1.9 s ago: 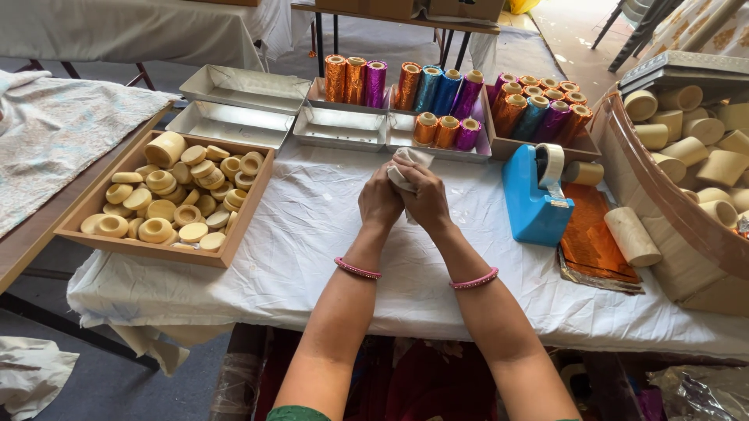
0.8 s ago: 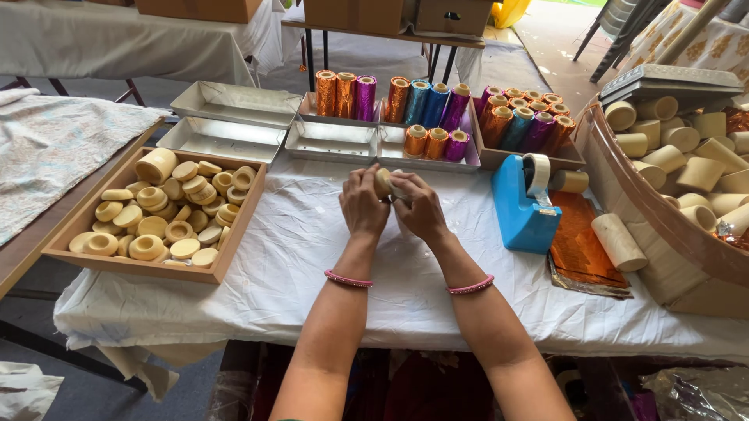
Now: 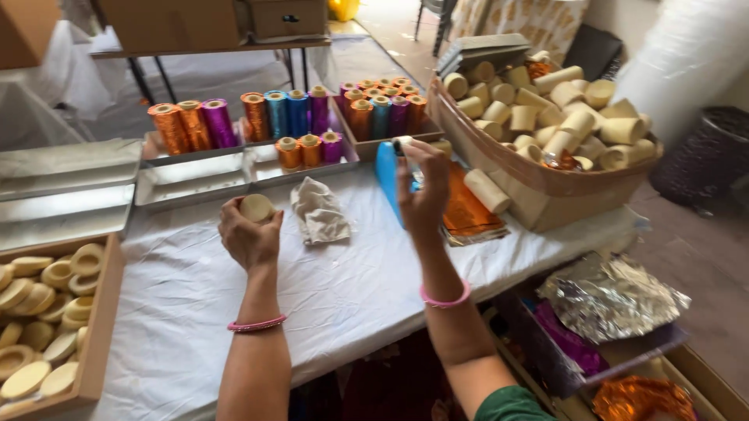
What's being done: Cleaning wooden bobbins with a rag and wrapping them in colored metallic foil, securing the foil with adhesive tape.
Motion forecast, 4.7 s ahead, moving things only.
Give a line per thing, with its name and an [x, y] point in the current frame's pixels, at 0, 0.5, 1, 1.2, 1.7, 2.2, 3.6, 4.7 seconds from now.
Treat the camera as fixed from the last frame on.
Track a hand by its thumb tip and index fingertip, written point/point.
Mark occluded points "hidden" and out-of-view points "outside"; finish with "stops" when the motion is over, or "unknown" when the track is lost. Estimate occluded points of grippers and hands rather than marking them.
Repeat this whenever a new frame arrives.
short wooden bobbin: [256, 210] [268, 213] [252, 199] [246, 201] [284, 217] [291, 213] [303, 207] [285, 216]
orange and silver foil sheet: [467, 208] [449, 191] [452, 128] [346, 135] [339, 236] [314, 252] [307, 252] [299, 252]
left hand: [282, 213]/[243, 201] [284, 213]/[253, 197] [246, 192]/[235, 190] [257, 196]/[242, 193] [277, 211]/[293, 210] [295, 210]/[300, 198] [289, 240]/[289, 232] [269, 243]/[272, 234]
right hand: [402, 160]/[406, 148] [452, 210]/[456, 210] [462, 144]/[457, 147] [347, 166]/[344, 165] [327, 197]/[317, 200] [317, 202]/[316, 201] [306, 216]/[305, 191] [287, 224]/[289, 198]

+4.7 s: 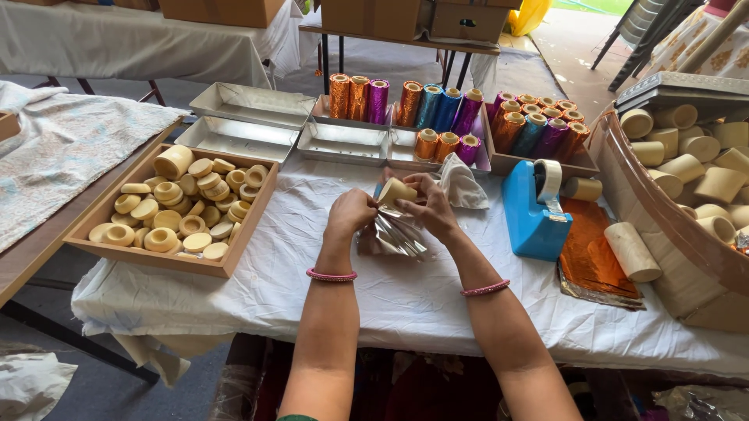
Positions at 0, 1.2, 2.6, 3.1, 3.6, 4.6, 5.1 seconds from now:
short wooden bobbin: [397, 195] [412, 184] hidden hidden [395, 213] [398, 216] [395, 221]
orange and silver foil sheet: [396, 232] [401, 224] [397, 208] [399, 214] [400, 222] [401, 229] [391, 246]
left hand: [374, 214]/[379, 208] [390, 245]/[377, 204] [390, 219]/[391, 200] [385, 220]/[391, 204] [387, 221]/[389, 216] [385, 193]/[390, 195] [386, 194]/[383, 200]
right hand: [395, 203]/[405, 181] [409, 192]/[422, 175] [406, 195]/[408, 186] [410, 201]/[406, 193] [407, 220]/[397, 211] [411, 216]/[403, 212] [405, 215]/[403, 211]

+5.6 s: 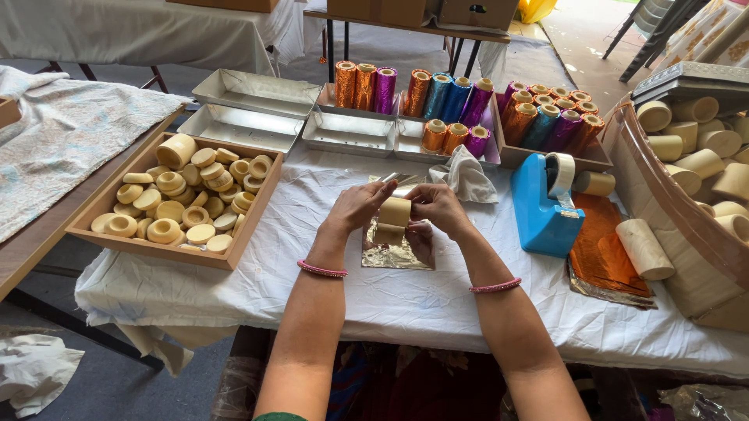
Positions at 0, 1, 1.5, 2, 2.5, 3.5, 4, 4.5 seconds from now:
orange and silver foil sheet: [398, 234] [398, 234] [389, 215] [400, 214] [392, 213] [398, 212] [401, 215] [403, 218]
left hand: [394, 184]/[388, 187] [402, 210]/[396, 199] [391, 187]/[393, 200] [396, 204]/[388, 189] [395, 198]/[387, 170] [396, 226]/[398, 196] [398, 219]/[393, 202] [404, 211]/[394, 210]
right hand: [407, 206]/[404, 202] [402, 271]/[404, 250] [405, 212]/[404, 207] [401, 207]/[405, 190] [392, 217]/[400, 209] [401, 212]/[403, 194] [405, 203]/[405, 204] [409, 197]/[407, 200]

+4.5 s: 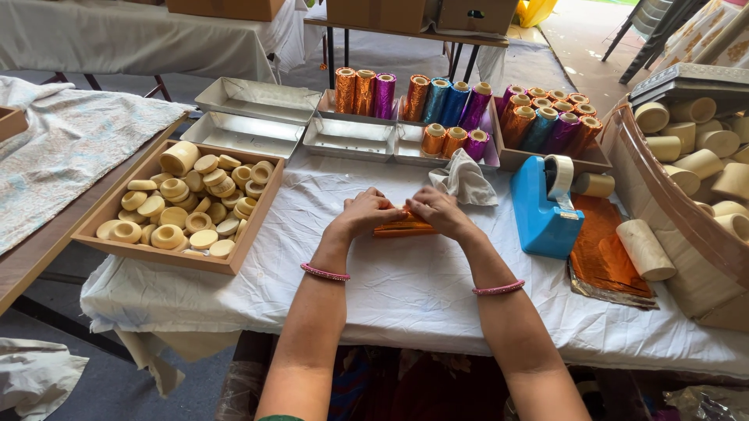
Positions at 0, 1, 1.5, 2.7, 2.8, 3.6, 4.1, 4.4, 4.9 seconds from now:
orange and silver foil sheet: [404, 222] [403, 217] [406, 208] [404, 214] [401, 214] [399, 204] [400, 199] stops
left hand: [405, 215]/[395, 214] [401, 219]/[392, 209] [404, 198]/[396, 194] [404, 214]/[393, 196] [397, 217]/[392, 199] [398, 203]/[396, 193] [402, 200]/[398, 189] stops
right hand: [410, 201]/[408, 204] [405, 209]/[409, 206] [404, 228]/[407, 195] [407, 217]/[404, 201] [406, 215]/[402, 200] [406, 205]/[403, 193] stops

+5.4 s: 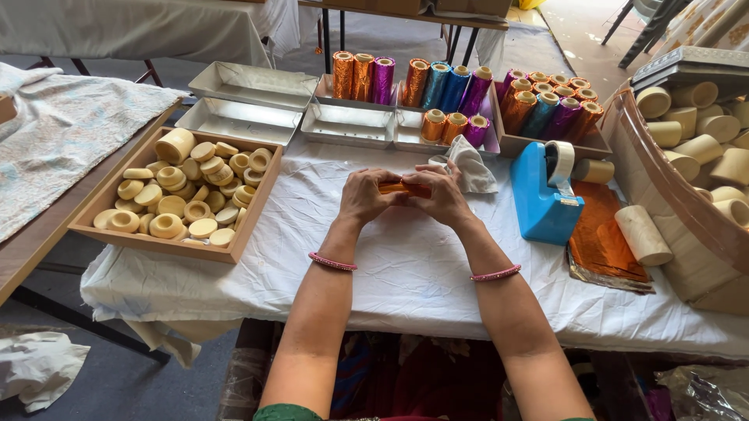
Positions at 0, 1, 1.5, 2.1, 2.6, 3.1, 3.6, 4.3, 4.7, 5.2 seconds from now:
orange and silver foil sheet: [404, 188] [412, 187] [420, 188] [418, 186] [419, 186] [418, 185] [418, 186] [404, 187] [402, 181] [396, 183]
piece of clear tape: hidden hidden hidden [574, 187] [570, 195] [571, 197] [574, 212] hidden hidden hidden
left hand: [406, 195]/[399, 179] [401, 192]/[396, 185] [407, 194]/[402, 185] [407, 193]/[400, 185] [406, 191]/[400, 185] [405, 190]/[400, 183] [405, 190]/[399, 183] [396, 189]/[394, 163] [394, 186]/[390, 162] [395, 189]/[386, 145]
right hand: [406, 203]/[404, 182] [426, 180]/[430, 172] [569, 191]/[581, 205] [574, 192]/[576, 190] [571, 208]/[590, 200] [575, 211]/[598, 211] [570, 215]/[591, 215] [411, 157]/[422, 135] [405, 180]/[409, 148] [408, 190]/[410, 137]

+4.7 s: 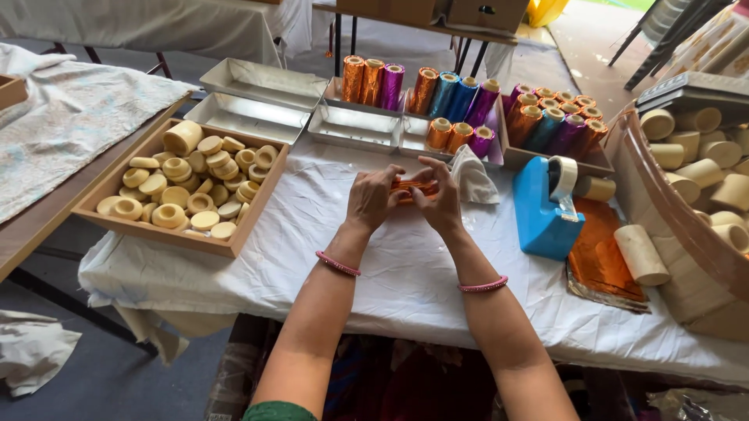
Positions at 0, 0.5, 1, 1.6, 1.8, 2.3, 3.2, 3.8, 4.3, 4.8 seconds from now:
left hand: [403, 194]/[400, 170] [403, 197]/[398, 153] [403, 193]/[391, 146] [398, 175]/[396, 175] [399, 177]/[398, 166] [397, 177]/[399, 178] [399, 179]/[397, 173] [404, 200]/[399, 146] [399, 199]/[401, 149] [412, 193]/[409, 147]
right hand: [414, 188]/[421, 157] [416, 198]/[423, 147] [412, 196]/[429, 147] [412, 190]/[429, 148] [411, 189]/[425, 150] [409, 184]/[417, 160] [404, 195]/[410, 177] [405, 200]/[411, 151] [413, 185]/[421, 161] [430, 183]/[414, 180]

